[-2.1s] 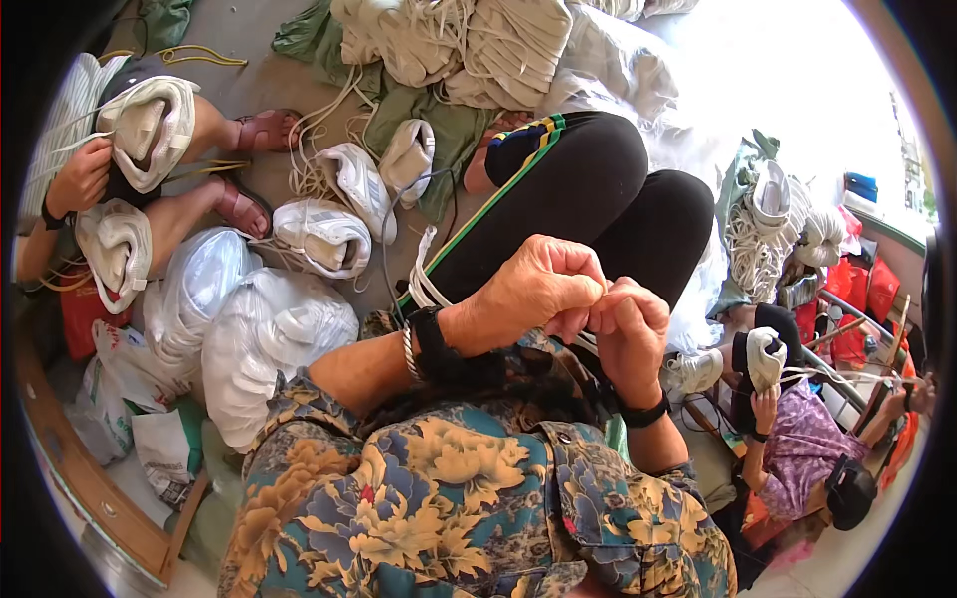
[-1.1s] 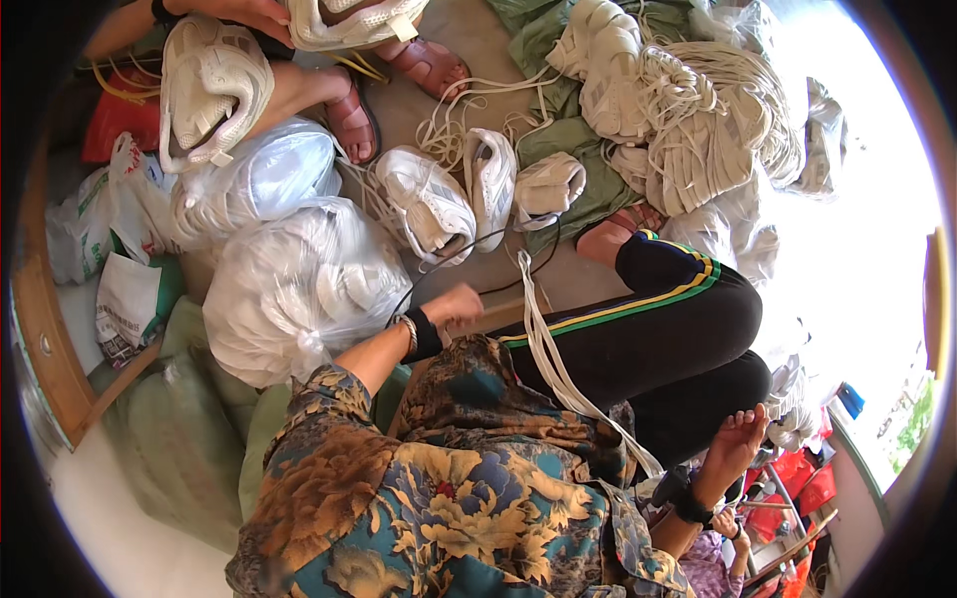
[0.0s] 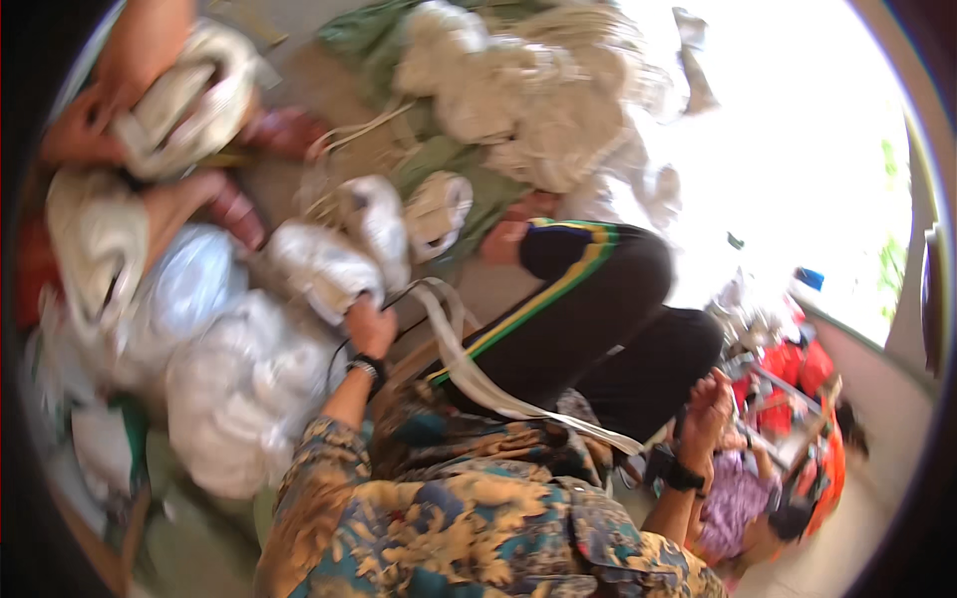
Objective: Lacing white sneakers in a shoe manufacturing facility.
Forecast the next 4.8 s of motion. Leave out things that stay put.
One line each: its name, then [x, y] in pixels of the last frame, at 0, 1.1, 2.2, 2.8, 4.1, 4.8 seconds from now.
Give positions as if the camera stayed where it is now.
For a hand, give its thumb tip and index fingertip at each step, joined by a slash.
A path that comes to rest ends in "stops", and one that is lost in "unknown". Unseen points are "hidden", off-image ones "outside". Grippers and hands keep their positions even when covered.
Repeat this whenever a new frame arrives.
stack of white sneaker uppers: [325, 271] [305, 270] [298, 264] [632, 171] [686, 348] [663, 299]
left hand: [387, 311]/[367, 298] [368, 280]/[351, 286] [318, 270]/[315, 255] [636, 196]/[666, 169] [740, 369]/[757, 303] [702, 324]/[703, 274]
right hand: [727, 381]/[716, 371] [699, 401]/[690, 397] [659, 382]/[663, 380] [729, 391]/[760, 370] [709, 364]/[708, 338] [703, 325]/[689, 309]

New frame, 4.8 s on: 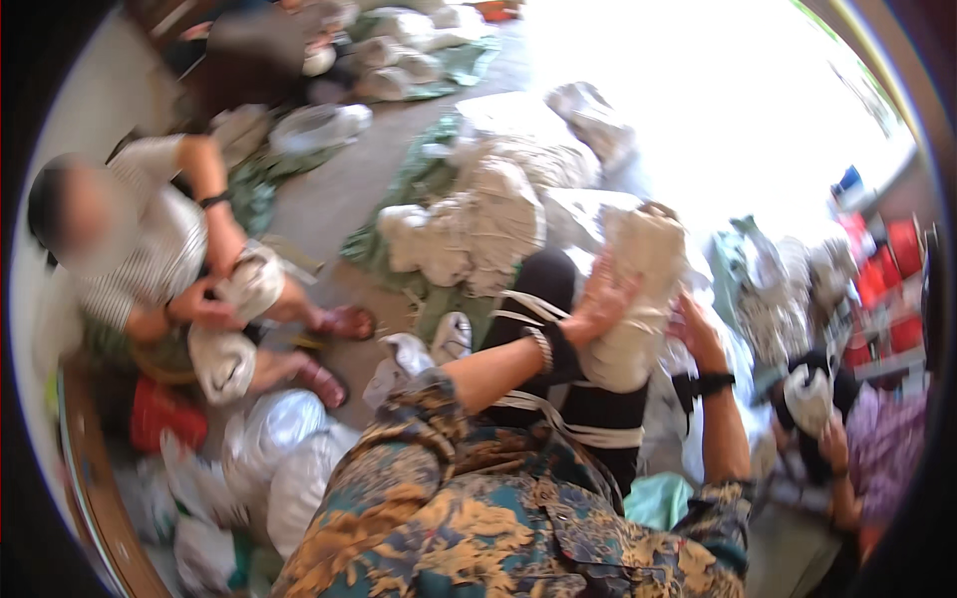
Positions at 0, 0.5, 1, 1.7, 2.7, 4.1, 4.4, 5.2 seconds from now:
stack of white sneaker uppers: [634, 296] [645, 310] [640, 314] [652, 315] [658, 318] [611, 297] stops
flat white shoelace: hidden [645, 309] [623, 326] [632, 306] [634, 368] [590, 294] [608, 304] [518, 231]
left hand: [651, 281]/[629, 245] [644, 338]/[615, 290] [596, 324]/[612, 339] [607, 314]/[603, 315] [596, 438]/[584, 435] [593, 282]/[594, 290] [610, 309]/[612, 323] [367, 144]/[385, 142]
right hand: [696, 294]/[682, 293] [660, 252]/[663, 244] [673, 242]/[684, 227] [704, 266]/[705, 260] [678, 259]/[689, 247] [617, 353]/[633, 321] [617, 239]/[633, 212] [603, 325]/[593, 316]

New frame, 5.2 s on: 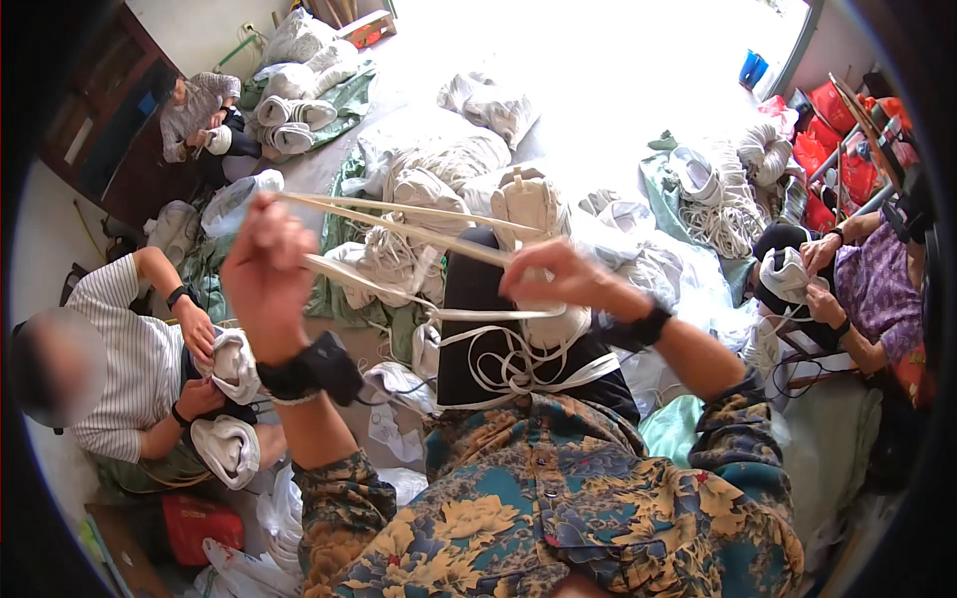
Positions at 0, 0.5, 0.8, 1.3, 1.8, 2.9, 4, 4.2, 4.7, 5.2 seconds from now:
flat white shoelace: [411, 229] [577, 221] [582, 227] [538, 240] [523, 244] [532, 240] [512, 248] [506, 256] [505, 251] [480, 267]
left hand: [262, 208]/[275, 201] [357, 309]/[352, 308] [462, 247]/[484, 252] [265, 396]/[268, 408] [274, 389]/[278, 393] [504, 238]/[503, 242] [502, 236]/[499, 219] [495, 240]/[506, 218] [499, 252]/[499, 233] [569, 274]/[572, 275]
right hand: [529, 280]/[517, 276] [810, 162]/[802, 156] [869, 209]/[865, 201] [873, 317]/[872, 310] [594, 231]/[588, 233] [561, 219]/[564, 218] [519, 233]/[514, 230] [518, 234]/[511, 226] [520, 225]/[517, 218] [563, 214]/[555, 212]

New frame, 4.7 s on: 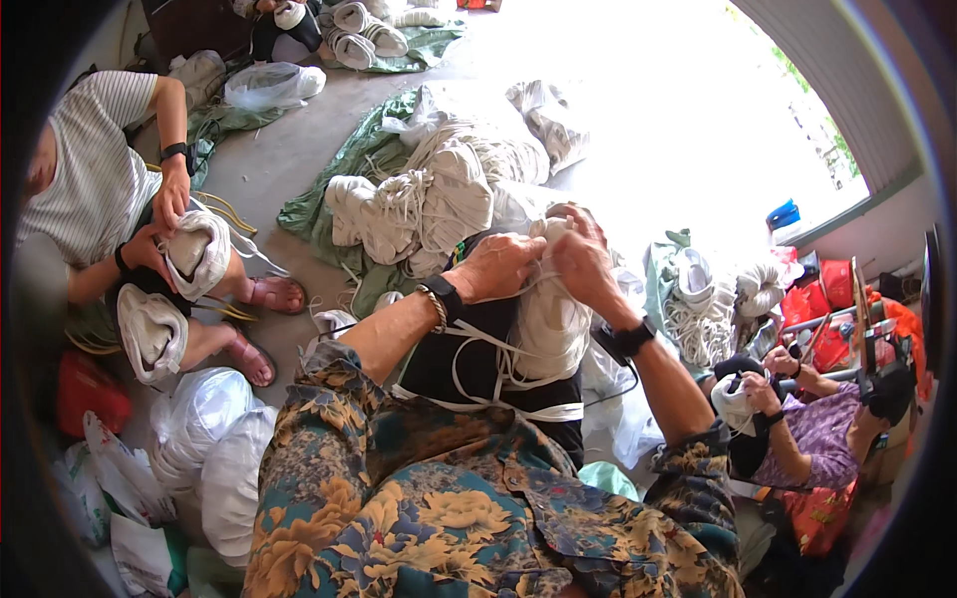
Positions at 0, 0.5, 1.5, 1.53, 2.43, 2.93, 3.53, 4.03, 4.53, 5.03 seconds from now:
flat white shoelace: [538, 269] [521, 275] [582, 276] [582, 275] [589, 257] [532, 256] [574, 260] [572, 259] [572, 258] [586, 263]
left hand: [534, 267]/[543, 251] [597, 320]/[599, 322] [591, 270]/[585, 274] [590, 269]/[584, 274] [387, 182]/[398, 175] [220, 243]/[225, 242] [556, 257]/[553, 255] [551, 260]/[547, 257] [510, 240]/[512, 234] [391, 236]/[399, 230]
right hand: [564, 254]/[563, 246] [607, 264]/[599, 258] [599, 277]/[599, 270] [599, 277]/[600, 270] [797, 248]/[797, 247] [653, 248]/[640, 247] [595, 256]/[602, 253] [593, 259]/[590, 257] [674, 265]/[664, 268] [821, 354]/[815, 353]

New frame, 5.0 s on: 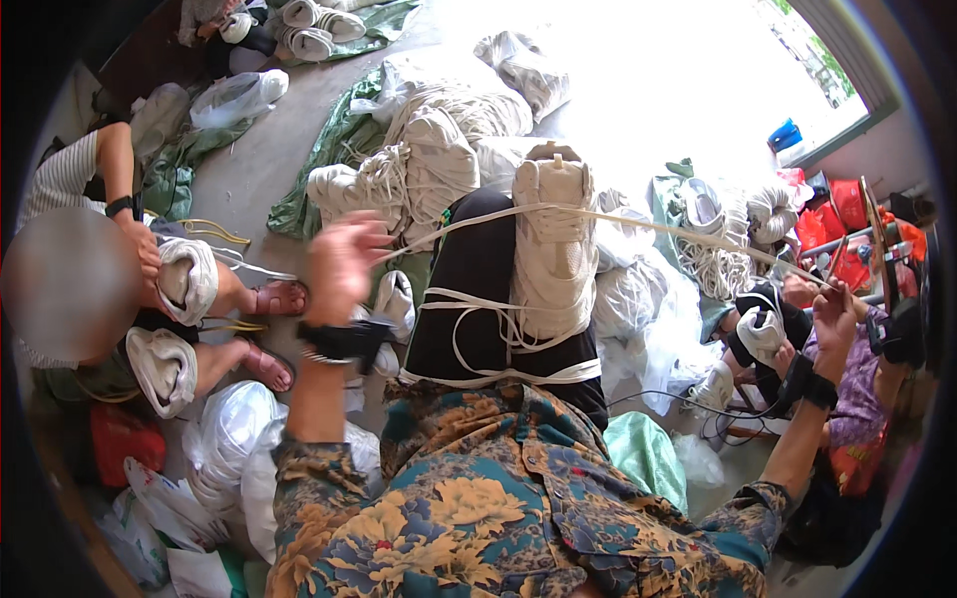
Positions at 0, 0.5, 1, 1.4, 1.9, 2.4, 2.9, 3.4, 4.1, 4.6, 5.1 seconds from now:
flat white shoelace: [576, 211] [579, 216] [533, 223] [545, 211] [556, 211] [526, 222] [518, 218] [577, 212] [572, 214] [530, 216] [554, 212]
left hand: [365, 222]/[373, 213] [370, 212]/[374, 213] [245, 315]/[245, 324] [408, 213]/[416, 212] [520, 215]/[524, 225] [526, 201]/[523, 184] [515, 212]/[523, 199] [581, 224]/[585, 226] [570, 206]/[567, 205] [533, 189]/[530, 193] [545, 192]/[536, 189]
right hand: [846, 283]/[839, 282] [833, 336]/[832, 345] [606, 216]/[598, 225] [597, 208]/[592, 218] [597, 181]/[600, 176] [533, 212]/[530, 209] [526, 205]/[527, 196] [600, 201]/[588, 176] [588, 212]/[590, 205] [537, 195]/[531, 193] [581, 193]/[570, 179]

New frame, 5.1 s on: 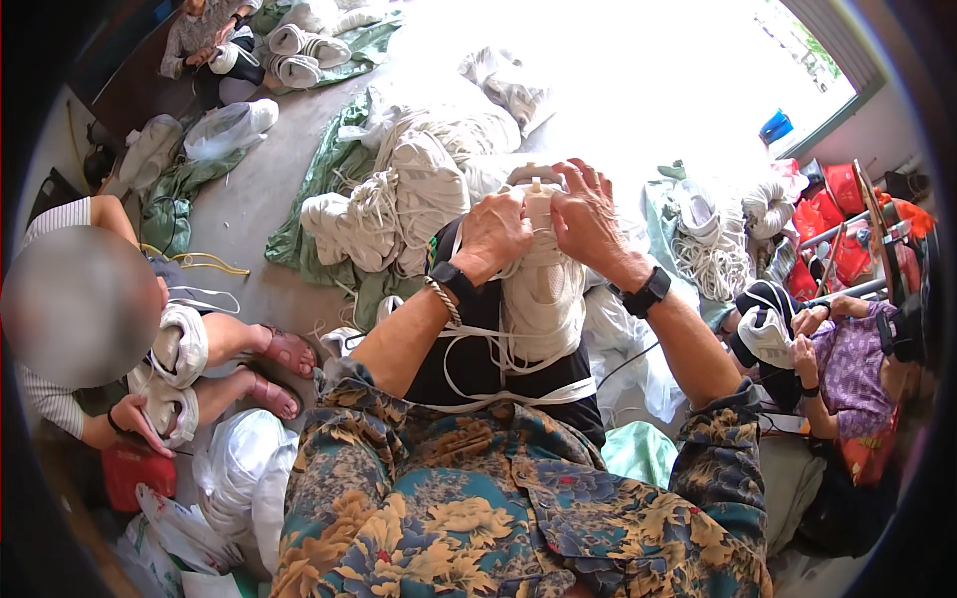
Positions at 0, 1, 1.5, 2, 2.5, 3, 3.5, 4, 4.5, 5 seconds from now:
flat white shoelace: [535, 235] [528, 236] [491, 223] [472, 227] [530, 229] [531, 235] [532, 232] [532, 227] [539, 221] [563, 221]
left hand: [525, 215]/[517, 213] [532, 215]/[527, 213] [443, 204]/[448, 211] [400, 224]/[408, 210] [517, 210]/[517, 205] [527, 216]/[528, 211] [528, 222]/[525, 215] [518, 212]/[520, 207] [509, 228]/[509, 220] [482, 220]/[477, 221]
right hand: [561, 213]/[549, 200] [560, 222]/[560, 222] [560, 211]/[559, 205] [528, 219]/[525, 214] [551, 204]/[548, 198] [546, 215]/[543, 213] [544, 218]/[532, 208] [545, 223]/[536, 207] [610, 188]/[608, 195] [702, 200]/[703, 192]

